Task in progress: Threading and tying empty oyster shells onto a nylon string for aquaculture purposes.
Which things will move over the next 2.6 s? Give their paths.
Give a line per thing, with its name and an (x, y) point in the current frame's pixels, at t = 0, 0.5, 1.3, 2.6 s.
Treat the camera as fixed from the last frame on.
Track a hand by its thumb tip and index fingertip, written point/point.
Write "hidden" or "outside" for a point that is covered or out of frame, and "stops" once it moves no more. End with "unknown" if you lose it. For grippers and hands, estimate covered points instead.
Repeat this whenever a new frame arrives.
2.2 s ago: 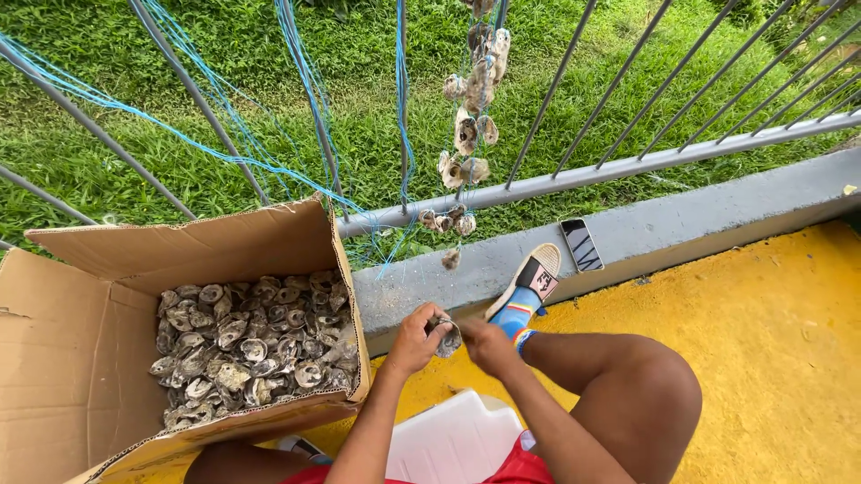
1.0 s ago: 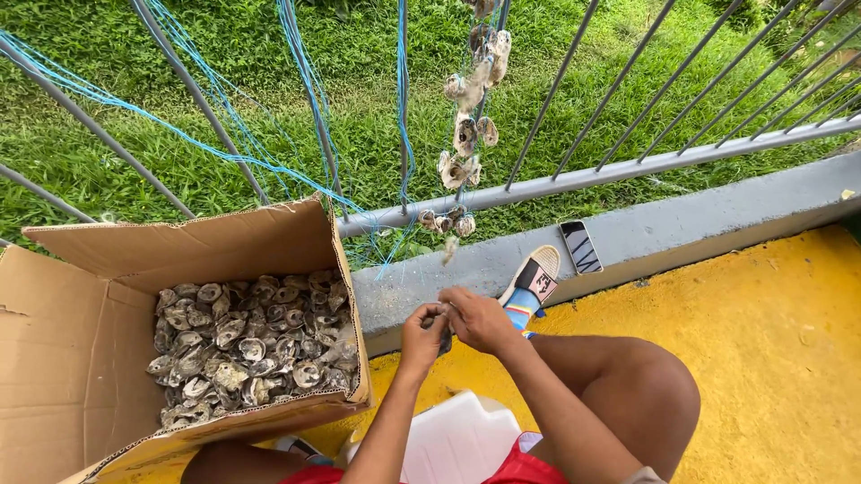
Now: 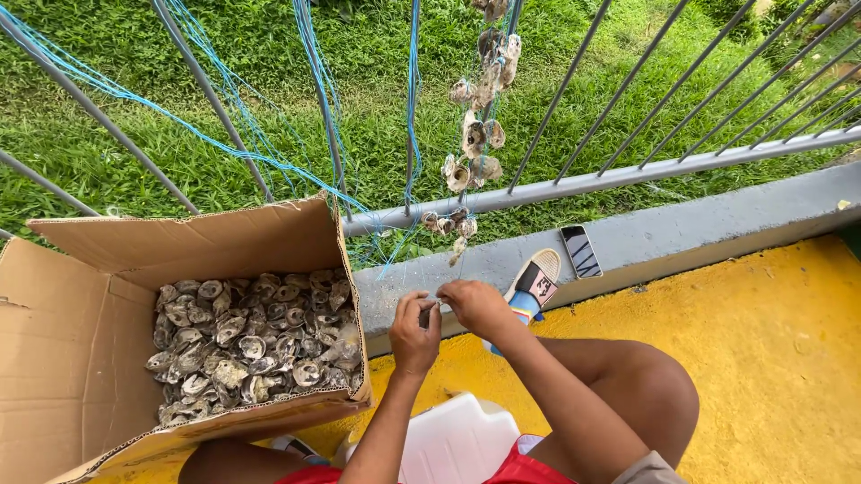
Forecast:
gray oyster shell: (426, 313) (429, 312) (441, 329) (436, 336)
left hand: (436, 307)/(430, 303) (441, 305)/(434, 301) (436, 329)/(447, 320) (438, 338)/(437, 338)
right hand: (444, 297)/(441, 296) (444, 296)/(444, 294) (444, 316)/(447, 318) (450, 323)/(453, 329)

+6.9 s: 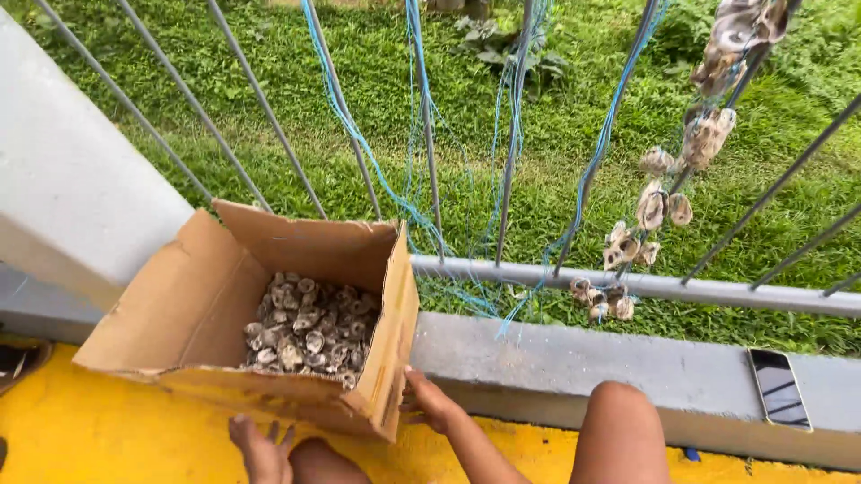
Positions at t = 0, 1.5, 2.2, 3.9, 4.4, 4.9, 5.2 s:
cardboard box of oyster shells: (276, 320) (275, 300) stops
blue nylon string bundle: (421, 101) (421, 101) (421, 101) (421, 101) (421, 101) (441, 46) (402, 76)
blue nylon string bundle: (601, 141) (601, 141) (601, 141) (601, 141) (601, 141) (600, 144) (637, 107)
left hand: (248, 452)/(239, 446) (493, 398)/(495, 397) (416, 446)/(423, 427) (469, 134)/(500, 147) (502, 432)/(482, 386) (463, 60)/(429, 41) (398, 75)/(410, 77)
right hand: (409, 370)/(406, 379) (443, 452)/(459, 445) (506, 417)/(506, 401) (773, 429)/(775, 429) (591, 64)/(661, 38) (556, 224)/(551, 239) (577, 163)/(633, 141)

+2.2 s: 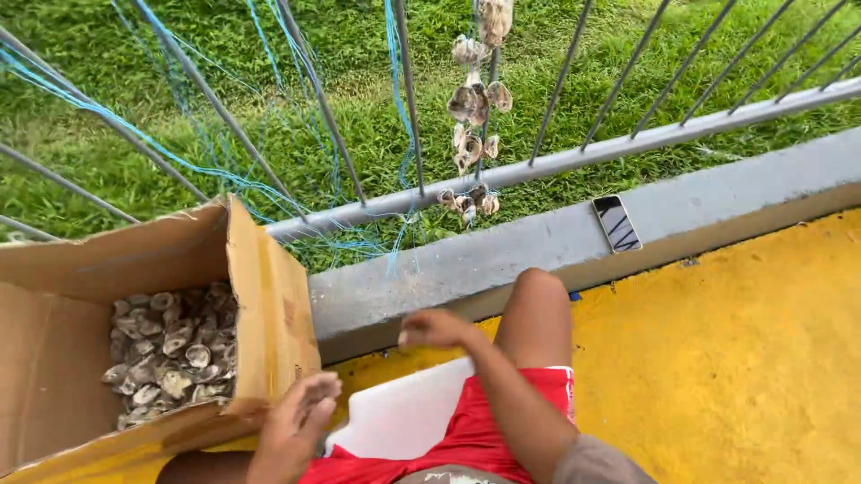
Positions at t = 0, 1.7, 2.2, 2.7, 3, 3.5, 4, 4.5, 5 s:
blue nylon string bundle: (195, 94) (195, 94) (195, 94) outside outside (219, 76) (240, 100) (171, 107) (171, 107)
blue nylon string bundle: (309, 87) (309, 87) (309, 87) (309, 87) (309, 87) (356, 30) (373, 74) stops
blue nylon string bundle: (400, 94) (400, 94) (400, 94) (409, 40) (465, 77) stops
left hand: (327, 400)/(331, 379) (248, 58)/(295, 66) (405, 351)/(375, 319) outside outside (318, 224)/(338, 238) (394, 325)/(399, 334) (405, 343)/(381, 331) (184, 381)/(157, 344)
right hand: (413, 334)/(411, 319) (609, 259)/(611, 258) outside (390, 139)/(392, 156) (380, 66)/(434, 28) (363, 83)/(361, 106) (410, 235)/(407, 247) (426, 260)/(427, 263) (392, 339)/(396, 331)

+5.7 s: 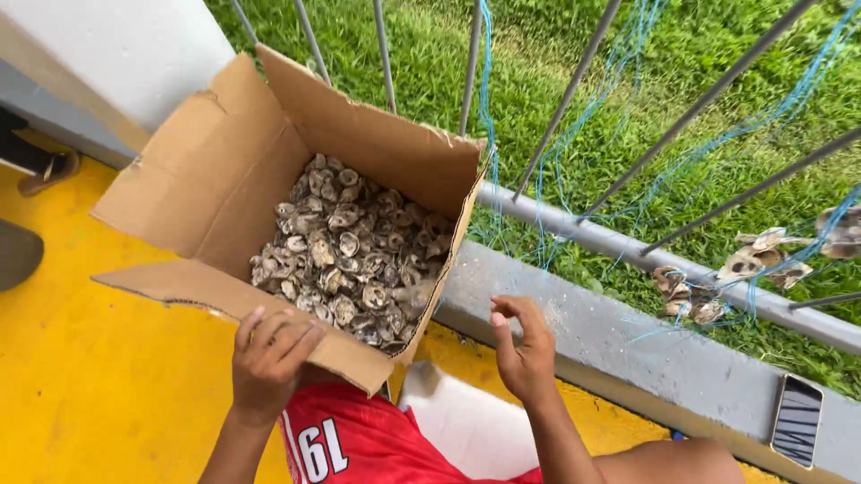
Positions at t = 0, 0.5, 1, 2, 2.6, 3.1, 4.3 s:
cardboard box of oyster shells: (307, 222) (299, 236) (314, 220) (325, 202) stops
left hand: (304, 340)/(317, 327) (306, 355)/(317, 334) (311, 349)/(318, 333) (387, 195)/(383, 182) (397, 229)/(413, 204) (404, 226)/(414, 207) (409, 234)/(404, 222)
right hand: (493, 314)/(493, 297) (440, 345)/(440, 331) (468, 327)/(461, 319) (456, 376)/(464, 367) (450, 369)/(462, 365) (445, 370)/(457, 370) (503, 302)/(481, 288)

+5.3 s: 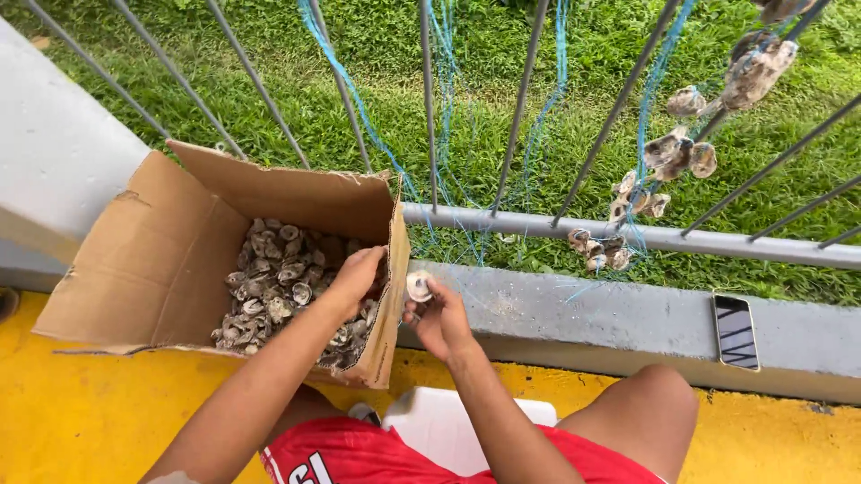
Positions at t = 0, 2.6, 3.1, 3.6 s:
blue nylon string bundle: (650, 94) outside outside outside
round whitish oyster shell: (420, 285) hidden hidden (488, 362)
right hand: (432, 282)/(419, 283) outside outside outside

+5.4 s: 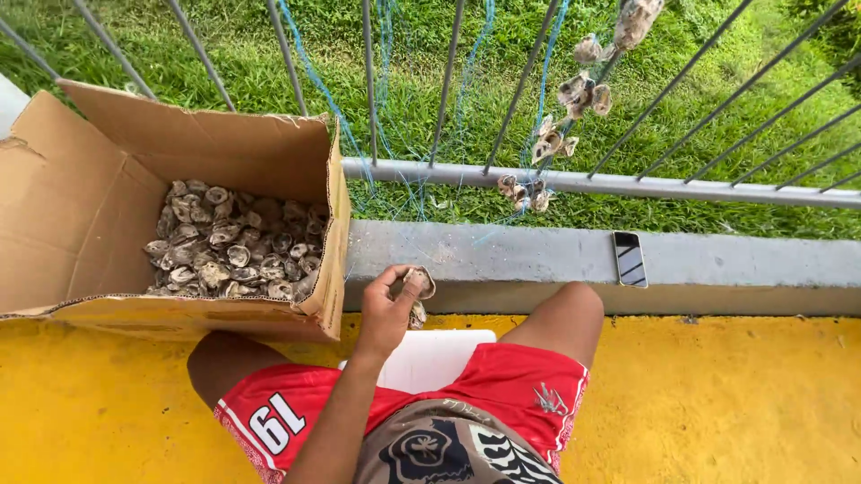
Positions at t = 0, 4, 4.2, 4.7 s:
blue nylon string bundle: (546, 81) outside outside outside
round whitish oyster shell: (420, 282) outside outside outside
cream oyster shell: (417, 315) outside outside outside
left hand: (420, 281)/(423, 274) outside outside outside
right hand: (835, 406)/(824, 394) (615, 299)/(617, 285) (586, 214)/(584, 217) outside

